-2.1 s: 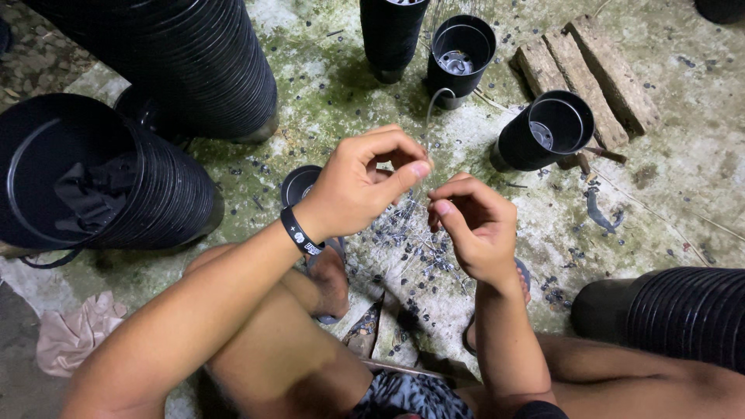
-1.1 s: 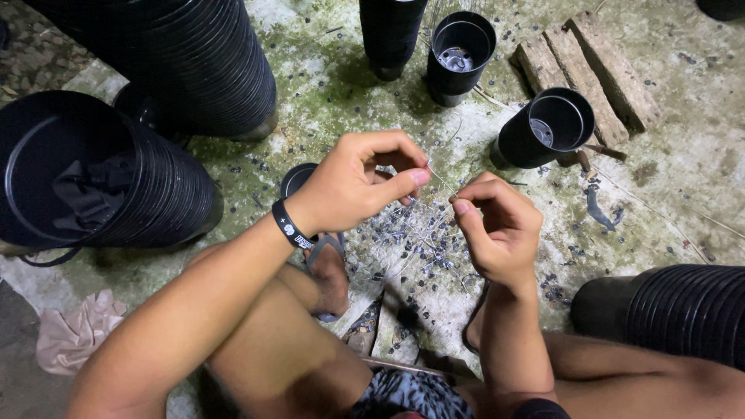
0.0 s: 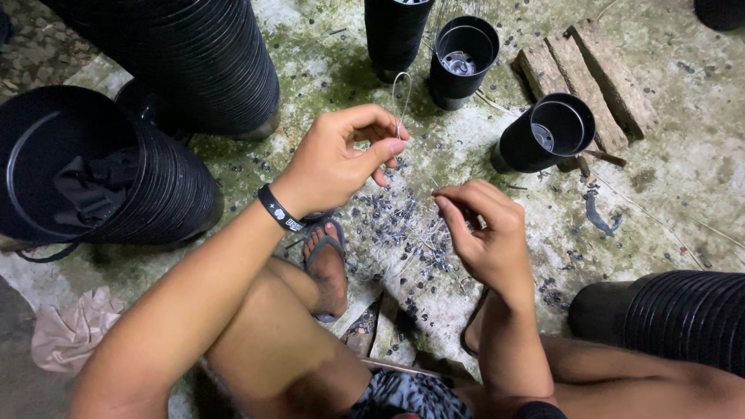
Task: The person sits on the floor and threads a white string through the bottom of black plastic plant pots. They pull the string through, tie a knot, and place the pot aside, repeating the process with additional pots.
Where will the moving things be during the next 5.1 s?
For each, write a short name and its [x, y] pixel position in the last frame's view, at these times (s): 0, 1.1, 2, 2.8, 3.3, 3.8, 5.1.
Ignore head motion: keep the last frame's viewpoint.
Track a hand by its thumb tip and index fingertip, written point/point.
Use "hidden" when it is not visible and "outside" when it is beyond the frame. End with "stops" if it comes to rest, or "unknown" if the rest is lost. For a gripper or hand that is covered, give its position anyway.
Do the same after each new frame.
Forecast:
thin wire pot hanger with hook: [400, 130] [410, 128] [413, 131] [315, 67] [297, 47] [392, 91] [592, 173]
left hand: [401, 145]/[404, 142] [409, 144]/[417, 133] [412, 149]/[419, 136] [310, 58]/[314, 57] [280, 30]/[280, 28] [392, 108]/[396, 103] [358, 142]/[357, 179]
right hand: [441, 201]/[440, 196] [432, 197]/[427, 194] [442, 193]/[437, 191] [436, 186]/[435, 186] [440, 179]/[446, 199] [443, 169]/[445, 144] [618, 172]/[591, 179]

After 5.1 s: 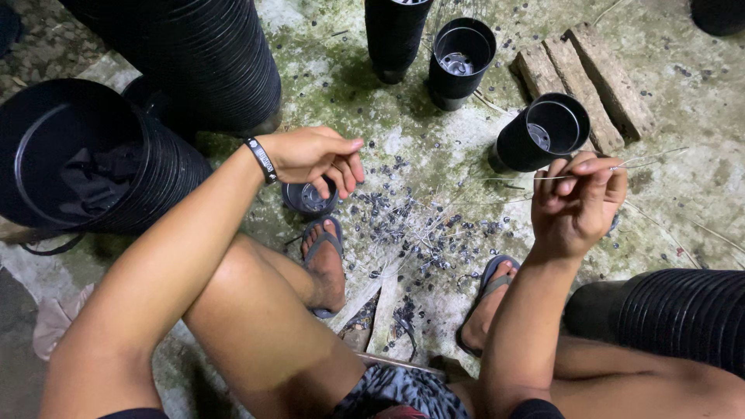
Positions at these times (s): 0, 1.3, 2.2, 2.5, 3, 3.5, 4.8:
thin wire pot hanger with hook: [582, 172] [548, 161] [478, 74] [455, 50] [470, 62] [468, 80] [472, 53]
small black plastic plant pot: [310, 192] [310, 192] [310, 192] [310, 192] [310, 192] [310, 192] [305, 155]
left hand: [356, 140]/[355, 177] [383, 160]/[371, 156] [332, 108]/[334, 119] [314, 101]/[318, 112] [301, 90]/[305, 101] [301, 136]/[304, 147] [286, 164]/[295, 157]
right hand: [607, 171]/[581, 178] [597, 156]/[579, 159] [501, 148]/[488, 130] [437, 164]/[432, 153] [409, 177]/[406, 172] [443, 166]/[440, 158] [448, 147]/[450, 132]

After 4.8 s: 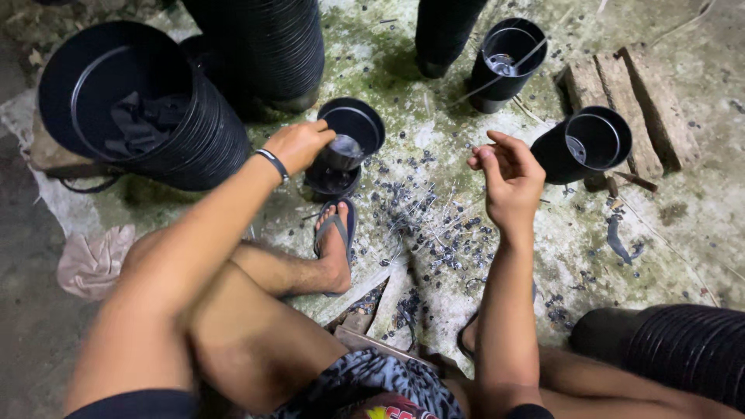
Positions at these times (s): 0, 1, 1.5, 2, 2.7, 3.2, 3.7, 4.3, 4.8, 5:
thin wire pot hanger with hook: [526, 58] [586, 111] [553, 56] [539, 80] [499, 77] [490, 75] [456, 88] [463, 173] [502, 143] [557, 144]
small black plastic plant pot: [348, 135] [493, 154] [481, 168] [485, 178] [490, 175] [481, 173] [481, 163] [477, 164] [471, 163] [471, 167]
left hand: [319, 146]/[329, 141] [380, 189]/[383, 159] [372, 204]/[370, 164] [359, 222]/[359, 171] [365, 219]/[362, 170] [363, 215]/[360, 170] [360, 211]/[367, 171] [367, 216]/[368, 180] stops
right hand: [485, 151]/[489, 135] [544, 190]/[550, 167] [522, 182]/[525, 162] [513, 189]/[524, 166] [504, 191]/[517, 170] [501, 190]/[514, 169] [498, 180]/[503, 161] [501, 177]/[501, 164] [495, 178]/[487, 183] [498, 179]/[490, 186]

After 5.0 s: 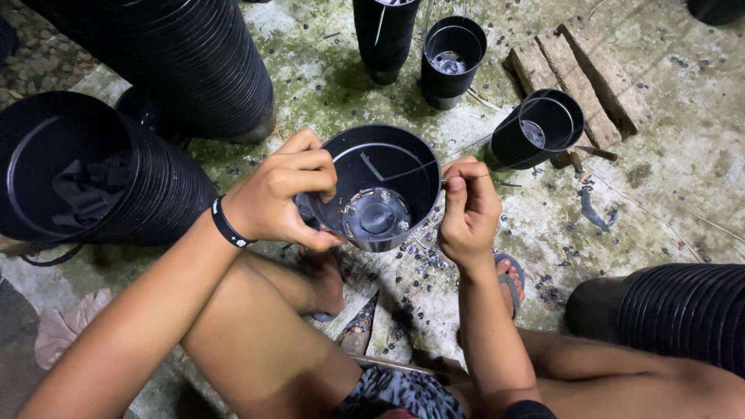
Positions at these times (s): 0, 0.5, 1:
thin wire pot hanger with hook: [501, 130] [567, 108] [376, 167]
small black plastic plant pot: [377, 187] [380, 186] [377, 168]
left hand: [334, 238]/[316, 202] [341, 241]/[324, 203] [355, 225]/[327, 189]
right hand: [452, 174]/[446, 182] [452, 176]/[444, 181] [444, 164]/[443, 157]

